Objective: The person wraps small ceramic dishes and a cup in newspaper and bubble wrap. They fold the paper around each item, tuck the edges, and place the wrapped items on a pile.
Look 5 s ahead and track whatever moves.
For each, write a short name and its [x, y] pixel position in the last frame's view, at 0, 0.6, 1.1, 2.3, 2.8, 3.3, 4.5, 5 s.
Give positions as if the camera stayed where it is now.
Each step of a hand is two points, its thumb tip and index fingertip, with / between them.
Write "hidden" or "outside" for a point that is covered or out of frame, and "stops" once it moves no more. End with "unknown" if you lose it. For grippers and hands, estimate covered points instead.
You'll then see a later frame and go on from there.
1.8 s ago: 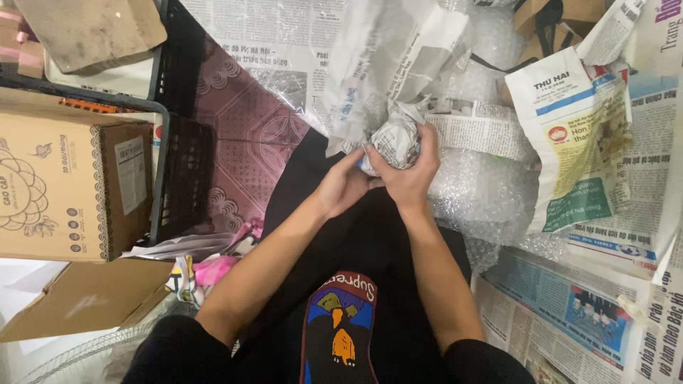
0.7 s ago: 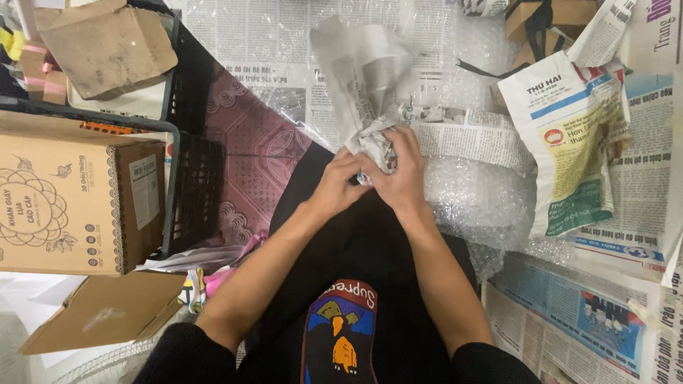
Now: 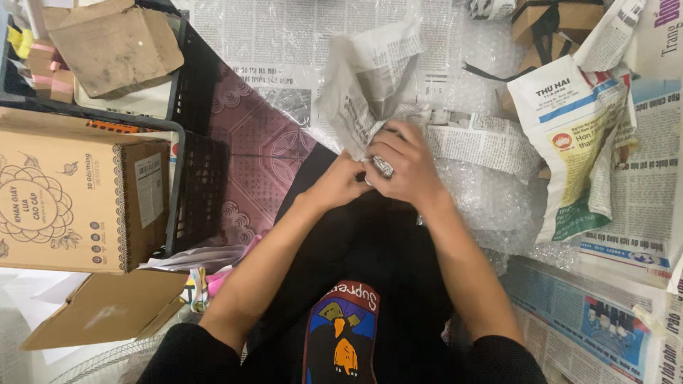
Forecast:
newspaper-wrapped dish with yellow-green print: [378, 158] [370, 158] [382, 143] [399, 165] [400, 166] [398, 165] [401, 150] [388, 155]
left hand: [377, 185]/[379, 170] [382, 182]/[364, 133] [379, 177]/[360, 129] [375, 178]/[374, 157] [382, 169]/[385, 160] [392, 169]/[394, 150] [409, 175]/[404, 125] [378, 154]/[381, 135]
right hand: [368, 159]/[372, 152] [360, 141]/[365, 128] [454, 132]/[460, 112] [394, 154]/[396, 141] [406, 148]/[411, 133] [408, 146]/[412, 131] [418, 146]/[404, 132] [385, 175]/[415, 131]

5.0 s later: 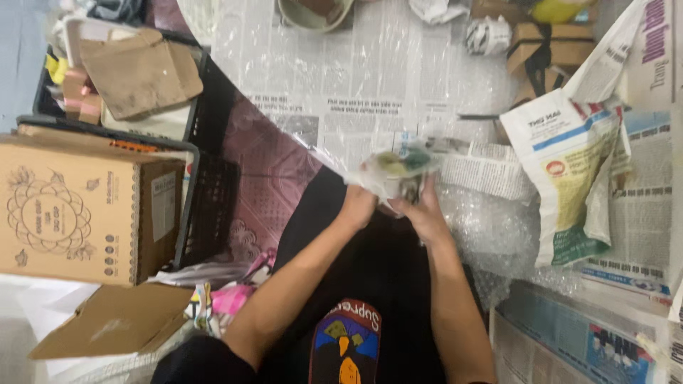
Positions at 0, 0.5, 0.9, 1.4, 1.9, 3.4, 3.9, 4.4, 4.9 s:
newspaper-wrapped dish with yellow-green print: [395, 179] [399, 192] [398, 198] [405, 194] [400, 192] [389, 165] [371, 134] [362, 96] [408, 44]
left hand: [385, 178]/[388, 160] [381, 168]/[401, 166] [375, 174]/[397, 175] [411, 204]/[399, 165] [391, 177]/[399, 172] [375, 134]/[395, 136] [359, 116]/[377, 111] [351, 73]/[372, 71] [378, 22]/[396, 36]
right hand: [392, 199]/[421, 157] [409, 218]/[397, 165] [373, 211]/[398, 175] [415, 188]/[421, 163] [420, 176]/[413, 158] [374, 167]/[384, 141] [368, 107]/[367, 106] [359, 78]/[364, 61] [393, 86]/[429, 16]

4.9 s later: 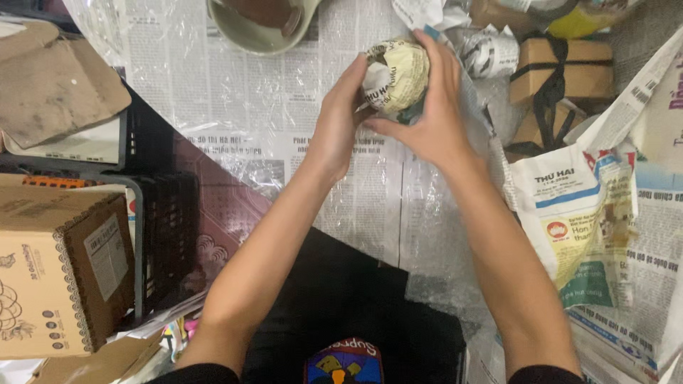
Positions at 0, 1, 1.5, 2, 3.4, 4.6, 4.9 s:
small orange and white ceramic cup: hidden outside outside [371, 13] [390, 141] [383, 127] [383, 127]
newspaper sheet with blue headline: hidden hidden hidden hidden [443, 184] [398, 263] [399, 236]
bubble wrap sheet: [448, 251] [448, 251] [448, 251] [448, 251] [448, 251] [515, 274] [505, 264]
yellow and green THU HAI newspaper page: [571, 229] [571, 229] [571, 229] [571, 229] [625, 264] [564, 297] [564, 297]
left hand: [356, 63]/[379, 59] [369, 91]/[361, 61] [366, 88]/[356, 62] [373, 93]/[349, 53] [402, 156]/[385, 124] [367, 229]/[369, 217] [376, 206]/[376, 197]

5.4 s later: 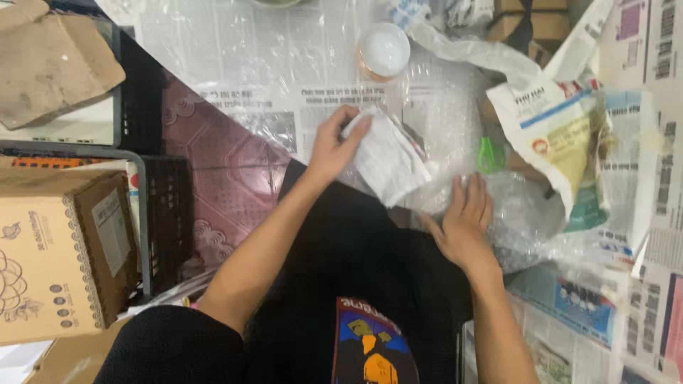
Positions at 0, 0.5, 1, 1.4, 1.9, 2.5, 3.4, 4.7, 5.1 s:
small orange and white ceramic cup: [383, 51] [383, 51] [383, 51] [383, 51] [383, 51] [383, 51] [383, 51] [383, 51] [376, 33]
newspaper sheet with blue headline: [388, 156] [384, 148] [389, 150] [365, 146] [391, 127] [354, 139] [380, 114] [335, 130] [345, 140]
bubble wrap sheet: [491, 203] [497, 204] [476, 197] [525, 229] stops
left hand: [367, 118]/[364, 121] [363, 111]/[358, 115] [363, 117]/[359, 120] [321, 106]/[330, 116] [346, 101]/[375, 91] [314, 130]/[307, 109] [297, 158]/[249, 109] [294, 161]/[281, 160] [296, 164]/[292, 152]
right hand: [424, 211]/[462, 176] [458, 188]/[462, 183] [450, 185]/[458, 165] [395, 178]/[402, 132] [431, 123]/[434, 105] [457, 90]/[464, 74] [445, 96]/[467, 69] [380, 117]/[395, 118] [396, 36]/[403, 43]

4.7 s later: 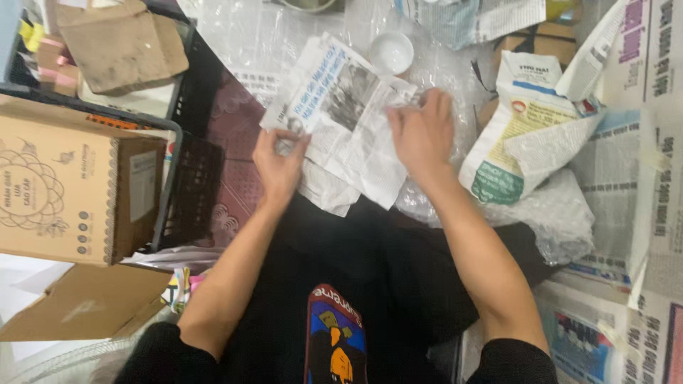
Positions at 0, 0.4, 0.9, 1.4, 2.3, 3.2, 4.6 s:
small orange and white ceramic cup: [391, 53] [397, 44] [356, 137] [358, 141] hidden hidden hidden
newspaper sheet with blue headline: [347, 119] [354, 129] [355, 156] [371, 165] [371, 127] [378, 126] [388, 128]
left hand: [306, 138]/[295, 136] [307, 141]/[305, 129] [317, 141]/[304, 114] [312, 164]/[314, 139] [353, 158]/[348, 152] [349, 160]/[353, 151] [360, 158]/[363, 137]
right hand: [387, 110]/[402, 116] [414, 48]/[420, 57] [373, 132]/[375, 128] [374, 135]/[376, 130] [370, 136]/[373, 132] [372, 130]/[375, 135] [410, 110]/[411, 118]

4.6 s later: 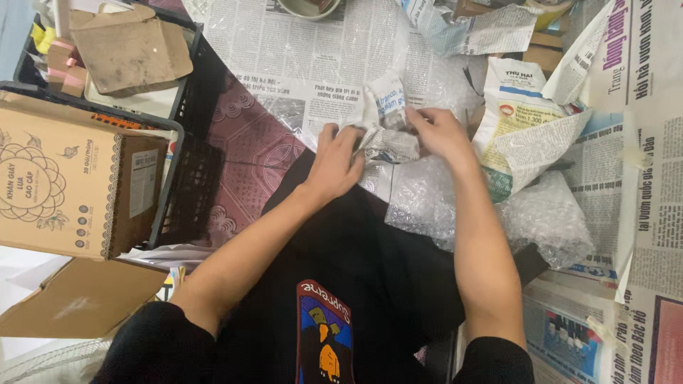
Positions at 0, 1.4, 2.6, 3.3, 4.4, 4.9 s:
newspaper sheet with blue headline: [386, 126] [377, 149] [376, 147] [352, 119] [382, 136] [399, 128]
left hand: [358, 154]/[362, 133] [357, 140]/[369, 116] [381, 147]/[371, 115] [351, 108]/[360, 98] [360, 109]/[384, 117] [394, 94]/[396, 113]
right hand: [408, 110]/[410, 118] [378, 139]/[370, 129] [386, 130]/[379, 115] [404, 94]/[405, 76] [401, 111]/[398, 122] [418, 100]/[408, 113]

